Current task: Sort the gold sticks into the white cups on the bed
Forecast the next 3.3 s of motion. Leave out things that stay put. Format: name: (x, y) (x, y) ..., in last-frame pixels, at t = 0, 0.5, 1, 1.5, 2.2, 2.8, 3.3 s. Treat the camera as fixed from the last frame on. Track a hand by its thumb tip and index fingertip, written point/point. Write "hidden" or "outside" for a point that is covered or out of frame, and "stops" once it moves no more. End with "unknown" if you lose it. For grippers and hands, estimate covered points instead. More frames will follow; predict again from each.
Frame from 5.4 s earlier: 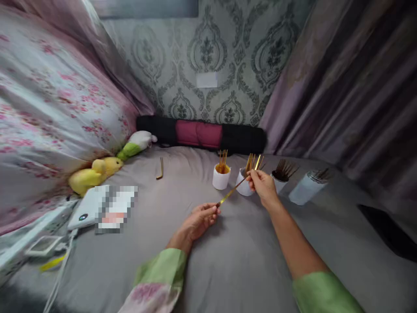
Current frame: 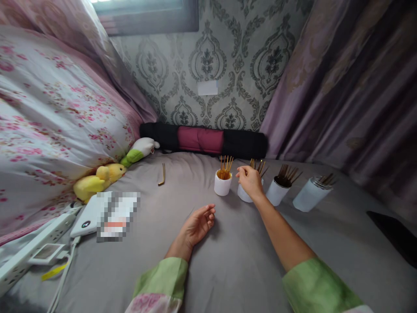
left hand: (209, 208)/(214, 206) (210, 208)/(214, 206) (210, 208)/(213, 206) (210, 208)/(213, 206) (210, 207)/(211, 204) (200, 198)/(200, 196) (189, 191)/(189, 191)
right hand: (241, 168)/(237, 170) (239, 180)/(235, 182) (233, 189)/(229, 191) (228, 195)/(223, 198) (223, 200)/(218, 204) stops

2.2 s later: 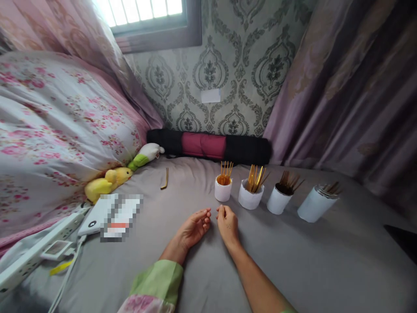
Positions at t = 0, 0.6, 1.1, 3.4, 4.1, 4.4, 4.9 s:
left hand: (208, 213)/(209, 210) (199, 203)/(199, 202) (189, 196)/(189, 196) (162, 197)/(163, 198) (160, 188)/(161, 189) (158, 189)/(160, 189) (158, 185)/(160, 185)

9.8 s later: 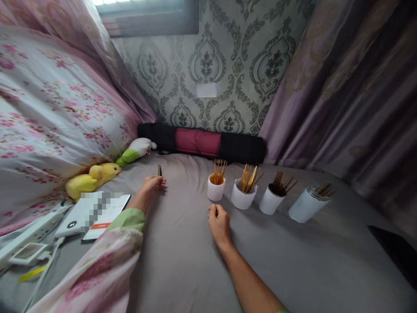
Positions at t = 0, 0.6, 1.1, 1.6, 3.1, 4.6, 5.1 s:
thin gold stick: (160, 174) (168, 180) (180, 187) (187, 194) (206, 194) (216, 202) (218, 199)
left hand: (164, 179)/(164, 179) (174, 186)/(175, 183) (188, 193)/(188, 190) (197, 203)/(199, 200) (198, 213)/(204, 207) (200, 215)/(206, 212) (202, 216)/(207, 213)
right hand: (214, 206)/(209, 210) (213, 205)/(209, 210) (213, 205)/(208, 209) (214, 205)/(209, 209) (214, 204)/(211, 201) stops

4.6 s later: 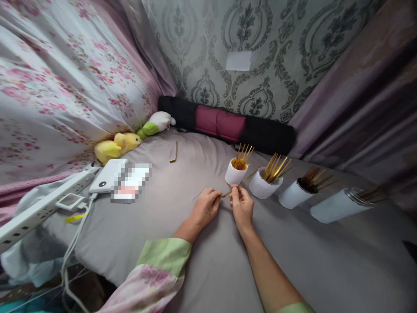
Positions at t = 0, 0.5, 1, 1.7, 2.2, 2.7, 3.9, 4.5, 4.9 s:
thin gold stick: (237, 187) (240, 185) (242, 184) (240, 184) (240, 187) (245, 186) (245, 185) (265, 162) (270, 147)
left hand: (220, 197)/(225, 196) (221, 198)/(226, 196) (223, 202)/(229, 196) (227, 204)/(232, 197) (227, 205)/(232, 199) (228, 206)/(233, 202) (227, 203)/(230, 198) (219, 193)/(222, 190) (217, 192)/(221, 189)
right hand: (235, 188)/(231, 186) (236, 188)/(232, 186) (238, 188)/(233, 186) (238, 186)/(234, 187) (243, 182)/(239, 181) unknown

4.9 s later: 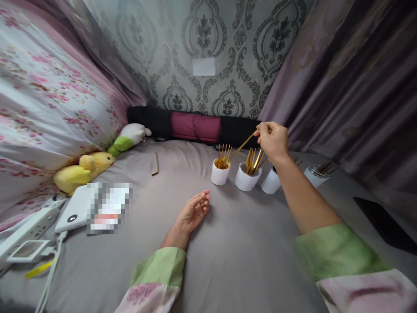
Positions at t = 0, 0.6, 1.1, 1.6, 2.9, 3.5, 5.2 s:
thin gold stick: (244, 143) (234, 151) (230, 156) (229, 157) hidden hidden hidden
left hand: (206, 195)/(208, 191) (205, 195)/(208, 192) (206, 195)/(208, 192) (205, 195)/(208, 192) (205, 195)/(207, 192) (204, 195)/(207, 192) (193, 185)/(191, 182)
right hand: (261, 123)/(256, 127) (243, 135)/(240, 140) (236, 145)/(233, 150) (235, 147)/(232, 151) (235, 165)/(230, 169) (220, 185)/(216, 190) (218, 189)/(214, 196)

